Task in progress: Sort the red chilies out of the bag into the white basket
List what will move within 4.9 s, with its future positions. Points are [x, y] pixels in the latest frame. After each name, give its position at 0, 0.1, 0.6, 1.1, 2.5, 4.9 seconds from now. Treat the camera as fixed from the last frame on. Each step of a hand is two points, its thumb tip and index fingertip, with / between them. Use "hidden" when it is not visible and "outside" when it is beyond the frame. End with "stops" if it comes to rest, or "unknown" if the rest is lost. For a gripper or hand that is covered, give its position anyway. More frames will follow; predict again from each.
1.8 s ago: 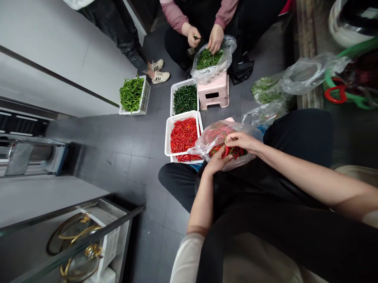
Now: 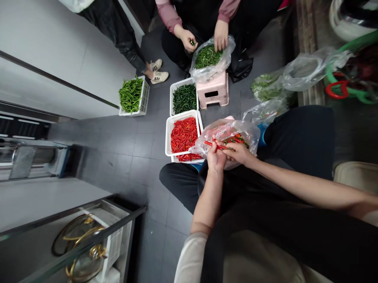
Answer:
handful of red chilies: [215, 146] [215, 146] [215, 146] [213, 148] [168, 139] hidden
left hand: [215, 143]/[216, 135] [216, 143]/[218, 135] [218, 143]/[212, 134] [217, 148]/[205, 132] [174, 136]/[171, 134] [214, 155]/[215, 153]
right hand: [222, 152]/[227, 156] [222, 153]/[227, 156] [224, 156]/[231, 161] [230, 155]/[230, 157] [231, 147]/[230, 143] unknown

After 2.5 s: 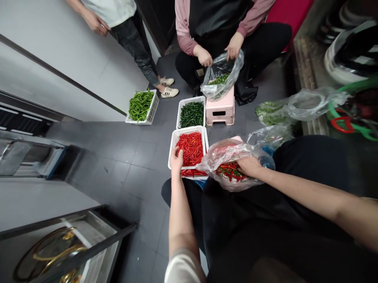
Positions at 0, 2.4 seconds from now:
left hand: [184, 150]/[181, 147] [223, 174]/[223, 172]

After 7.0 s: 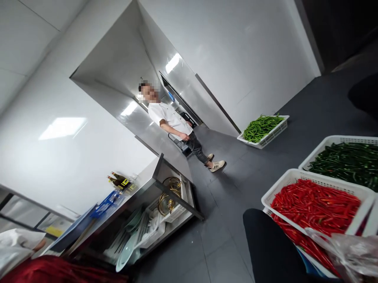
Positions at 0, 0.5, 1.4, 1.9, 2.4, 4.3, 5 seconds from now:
clear plastic bag of red chilies: [352, 255] [352, 255] outside outside outside stops

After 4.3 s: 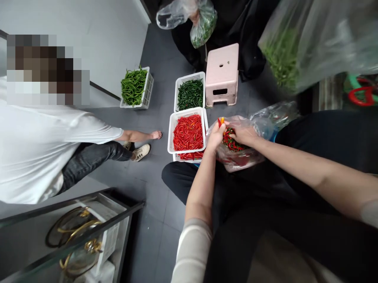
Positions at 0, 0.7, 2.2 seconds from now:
right hand: [230, 134]/[233, 127] [237, 140]/[239, 140] [240, 131]/[245, 134]

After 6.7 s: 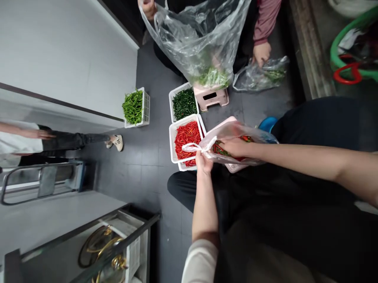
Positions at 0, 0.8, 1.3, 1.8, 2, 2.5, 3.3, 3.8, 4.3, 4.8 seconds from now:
clear plastic bag of red chilies: [235, 146] [222, 154] [239, 147] stops
left hand: [202, 146]/[207, 142] [206, 160]/[201, 158] unknown

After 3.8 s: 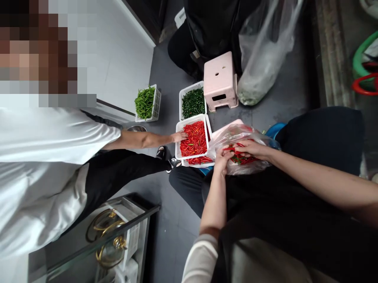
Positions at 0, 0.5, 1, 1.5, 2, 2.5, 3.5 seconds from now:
handful of red chilies: [226, 151] [223, 151] [227, 153] [225, 156] [226, 156] [235, 158] [220, 159]
left hand: [236, 152]/[231, 149] [227, 148]/[227, 148] [229, 148]/[230, 149] [231, 152]/[228, 151] [227, 150]/[228, 152] [242, 157]/[241, 160] [227, 156]/[226, 162]
right hand: [234, 149]/[236, 151] [234, 152]/[238, 154] [234, 154]/[239, 157] [234, 149]/[232, 148] [235, 145]/[233, 149] [237, 160]/[235, 158] [233, 163]/[236, 163]

